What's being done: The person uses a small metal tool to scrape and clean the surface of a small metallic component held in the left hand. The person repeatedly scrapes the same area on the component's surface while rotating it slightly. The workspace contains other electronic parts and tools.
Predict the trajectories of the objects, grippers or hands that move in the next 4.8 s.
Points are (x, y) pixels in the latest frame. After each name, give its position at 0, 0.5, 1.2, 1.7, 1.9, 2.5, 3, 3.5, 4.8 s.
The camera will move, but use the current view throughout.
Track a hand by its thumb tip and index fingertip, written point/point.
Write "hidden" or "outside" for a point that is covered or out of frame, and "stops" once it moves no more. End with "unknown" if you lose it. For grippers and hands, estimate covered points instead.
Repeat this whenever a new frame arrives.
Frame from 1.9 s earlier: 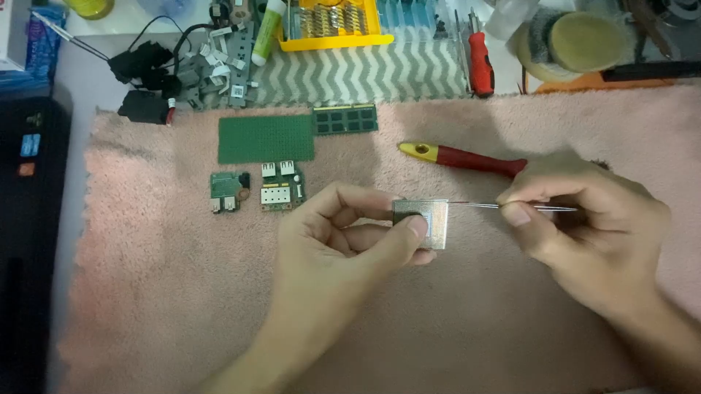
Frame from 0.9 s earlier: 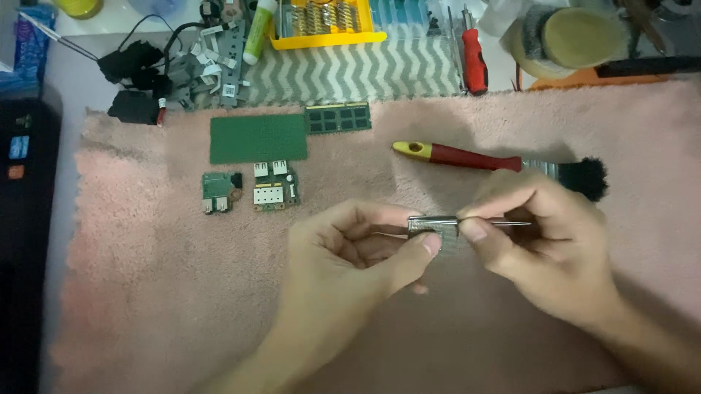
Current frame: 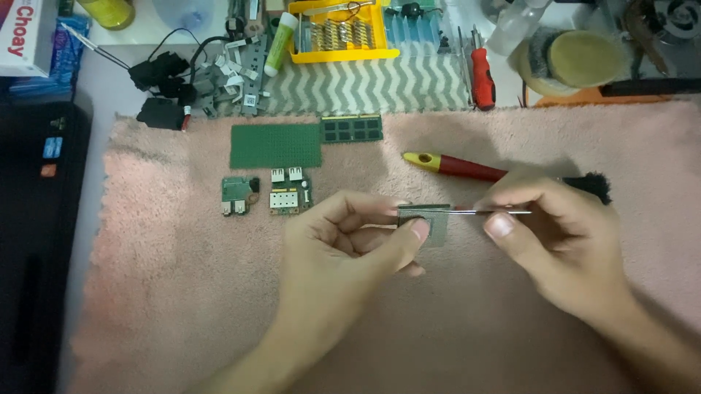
small square metallic CPU chip: (423, 225) (425, 226) (425, 227) (423, 225) (424, 226) (424, 227) (439, 242) (423, 228) (419, 226)
metal tweezers: (466, 212) (467, 212) (468, 211) (465, 213) (468, 212) (466, 214) (477, 224) (519, 194) (488, 207)
left hand: (420, 229)/(403, 218) (421, 232)/(406, 217) (421, 231)/(401, 220) (421, 232)/(403, 217) (422, 232)/(403, 218) (422, 233)/(405, 218) (439, 248)/(425, 236) (421, 230)/(405, 218) (418, 227)/(401, 219)
right hand: (493, 217)/(489, 215) (493, 215)/(486, 217) (496, 207)/(485, 233) (490, 215)/(485, 219) (494, 211)/(490, 231) (491, 215)/(484, 222) (471, 234)/(463, 232) (510, 196)/(503, 181) (498, 210)/(491, 195)

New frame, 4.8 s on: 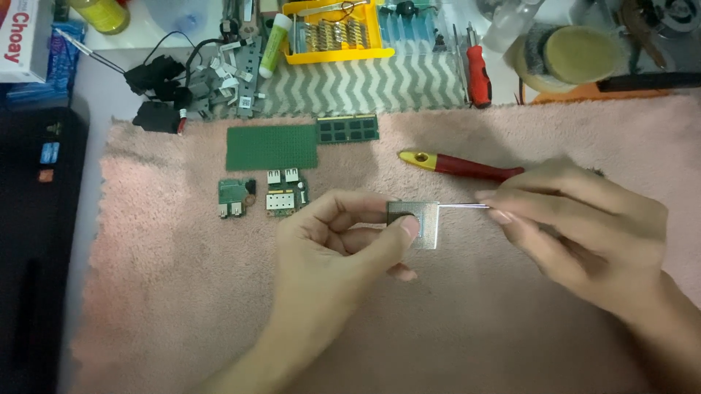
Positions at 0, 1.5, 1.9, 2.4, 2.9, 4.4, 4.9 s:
small square metallic CPU chip: (413, 225) (423, 239) (422, 243) (421, 240) (421, 244) (460, 241) (458, 241)
metal tweezers: (482, 206) (459, 228) (459, 233) (457, 232) (458, 234) (486, 256) (484, 256)
left hand: (412, 227)/(396, 219) (423, 230)/(428, 226) (421, 235)/(425, 228) (422, 236)/(425, 223) (421, 234)/(422, 228) (439, 256)/(443, 247) (442, 257)/(443, 248)
right hand: (492, 208)/(485, 194) (455, 234)/(460, 240) (455, 239)/(475, 251) (451, 240)/(462, 236) (454, 239)/(471, 242) (474, 265)/(477, 235) (470, 268)/(480, 239)

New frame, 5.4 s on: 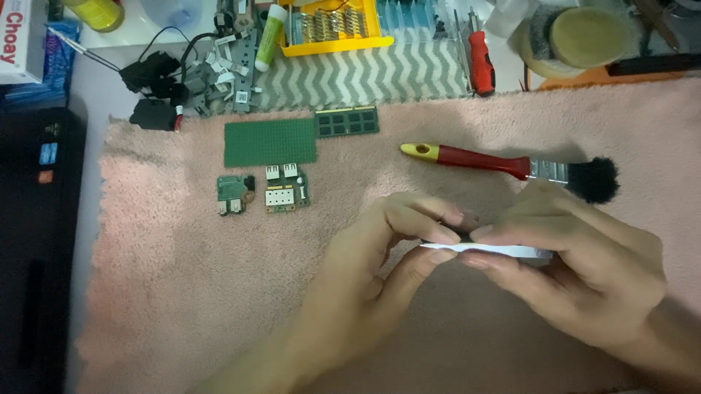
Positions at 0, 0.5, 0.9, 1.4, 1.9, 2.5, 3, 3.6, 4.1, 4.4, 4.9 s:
small square metallic CPU chip: (459, 235) (458, 234) (457, 234) (460, 232) (399, 215) (435, 249) stops
metal tweezers: (486, 250) (486, 249) (485, 249) (489, 251) (432, 284) (413, 308) (402, 301) (402, 295) stops
left hand: (441, 249)/(443, 242) (444, 251)/(442, 243) (443, 251)/(444, 242) (445, 247)/(444, 241) (416, 233)/(436, 158) (425, 274)/(486, 199) (424, 270)/(476, 193) (427, 266)/(480, 197) (425, 263)/(477, 193) (425, 268)/(476, 194) (425, 261)/(478, 190)
right hand: (468, 262)/(483, 232) (469, 258)/(482, 233) (469, 261)/(479, 234) (466, 258)/(483, 230) (475, 338)/(452, 264) (469, 265)/(470, 232) (476, 264)/(476, 239) (476, 270)/(469, 244) (470, 268)/(465, 242) stops

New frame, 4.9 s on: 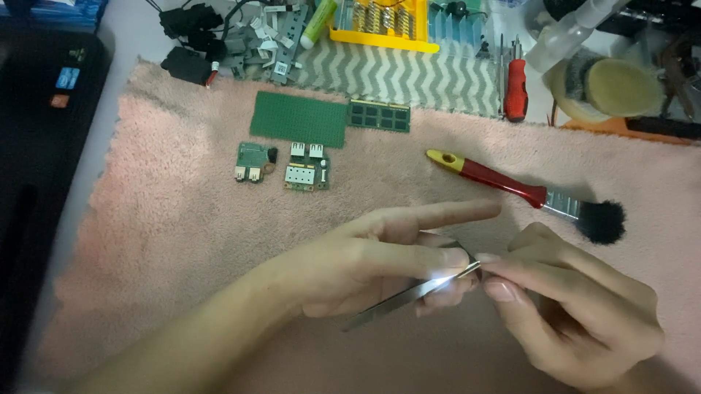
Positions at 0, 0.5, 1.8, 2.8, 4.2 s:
small square metallic CPU chip: (459, 256) (459, 256) (471, 222) (476, 245) (459, 248)
metal tweezers: (414, 293) (413, 294) (504, 241) (509, 257) (522, 243)
left hand: (457, 261)/(508, 205) (457, 261)/(510, 204) (457, 238)/(459, 223) (471, 262)/(484, 238) (462, 258)/(470, 228)
right hand: (484, 282)/(483, 252) (486, 279)/(486, 252) (467, 295)/(493, 217) (499, 268)/(506, 236) (511, 243)/(525, 243)

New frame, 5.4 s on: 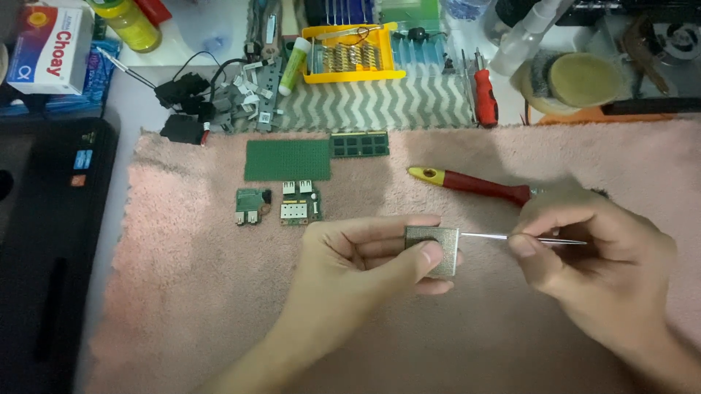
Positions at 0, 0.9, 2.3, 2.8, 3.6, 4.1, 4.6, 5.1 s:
small square metallic CPU chip: (432, 251) (430, 250) (483, 278) (481, 274) (481, 273) (481, 273) (455, 270) (451, 272)
metal tweezers: (520, 239) (517, 237) (490, 289) (492, 284) (493, 283) (493, 283) (488, 270) (490, 268)
left hand: (435, 256)/(444, 226) (434, 254)/(441, 228) (464, 302)/(478, 278) (461, 294)/(475, 282) (458, 291)/(475, 278) (462, 292)/(476, 280) (459, 278)/(468, 266) (458, 275)/(466, 259)
right hand: (515, 238)/(528, 238) (509, 238)/(522, 239) (493, 313)/(504, 297) (491, 305)/(504, 293) (488, 300)/(506, 290) (487, 301)/(506, 290) (483, 283)/(507, 273) (482, 280)/(504, 270)

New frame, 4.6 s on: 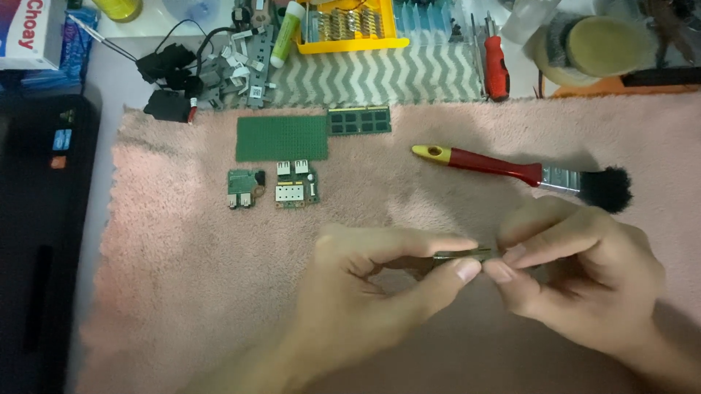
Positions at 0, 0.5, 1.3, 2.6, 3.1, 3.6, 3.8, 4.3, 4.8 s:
small square metallic CPU chip: (463, 257) (459, 259) (459, 257) (452, 263) (480, 246) (476, 246) (476, 246) (475, 246) (455, 237)
metal tweezers: (498, 256) (500, 254) (499, 252) (497, 250) (498, 253) (502, 259) (501, 261) (502, 261) (497, 228)
left hand: (468, 266)/(478, 253) (467, 263)/(474, 245) (465, 261)/(472, 241) (463, 258)/(470, 242) (455, 266)/(468, 244) (458, 260)/(473, 250) (459, 263)/(472, 243) (459, 261)/(469, 248) (457, 253)/(470, 221)
right hand: (492, 269)/(519, 259) (490, 267)/(516, 256) (488, 262)/(514, 253) (483, 260)/(511, 249) (477, 264)/(492, 226) (476, 272)/(490, 241) (478, 276)/(494, 242) (475, 276)/(493, 244) (484, 240)/(493, 209)

